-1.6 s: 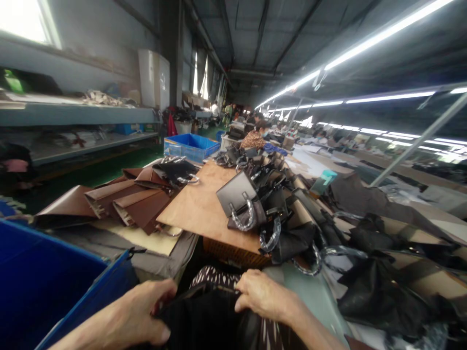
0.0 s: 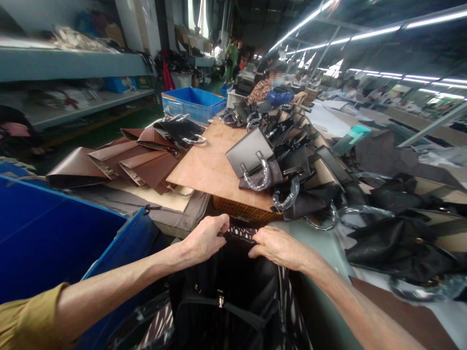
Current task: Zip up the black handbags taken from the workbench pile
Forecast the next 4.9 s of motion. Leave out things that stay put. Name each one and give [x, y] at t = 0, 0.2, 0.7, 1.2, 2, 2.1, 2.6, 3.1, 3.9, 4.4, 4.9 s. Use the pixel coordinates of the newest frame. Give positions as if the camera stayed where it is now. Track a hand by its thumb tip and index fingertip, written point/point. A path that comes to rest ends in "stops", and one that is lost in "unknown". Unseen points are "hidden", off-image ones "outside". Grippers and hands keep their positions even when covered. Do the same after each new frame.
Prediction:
black handbag with wrapped handles: [229, 294] [228, 295] [229, 292] [222, 293] [214, 295] stops
left hand: [219, 241]/[225, 235] [223, 241]/[234, 234] [226, 239]/[233, 243] [227, 241]/[234, 242] [231, 251]/[235, 235] [230, 253]/[234, 236] [216, 269]/[229, 244] [221, 245]/[224, 251] [217, 247]/[215, 255] [220, 248]/[219, 256] [204, 248]/[201, 260]
right hand: [251, 253]/[255, 254] [251, 253]/[259, 256] [252, 252]/[259, 253] [246, 245]/[247, 245] [238, 248]/[236, 251] [238, 249]/[239, 252] [236, 249]/[231, 253] [234, 248]/[240, 256] [232, 246]/[238, 256] stops

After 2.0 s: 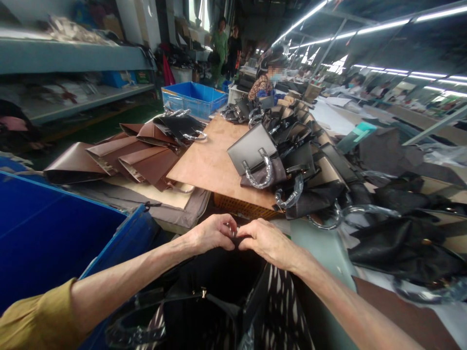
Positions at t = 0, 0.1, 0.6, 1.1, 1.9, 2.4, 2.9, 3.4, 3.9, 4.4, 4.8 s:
left hand: [233, 250]/[238, 234] [232, 253]/[237, 235] [218, 270]/[231, 243] [224, 245]/[225, 250] [218, 246]/[216, 254] [222, 247]/[221, 255] [205, 247]/[203, 259] [208, 253]/[203, 265] [207, 254]/[204, 263] [186, 251]/[188, 260] [190, 259]/[190, 264]
right hand: [241, 248]/[238, 250] [240, 248]/[241, 251] [238, 248]/[233, 252] [236, 247]/[242, 255] [234, 245]/[241, 256] [232, 250]/[236, 257] [231, 247]/[238, 255] [232, 251]/[236, 258] [216, 252]/[225, 260] [216, 252]/[228, 259] [217, 253]/[229, 262]

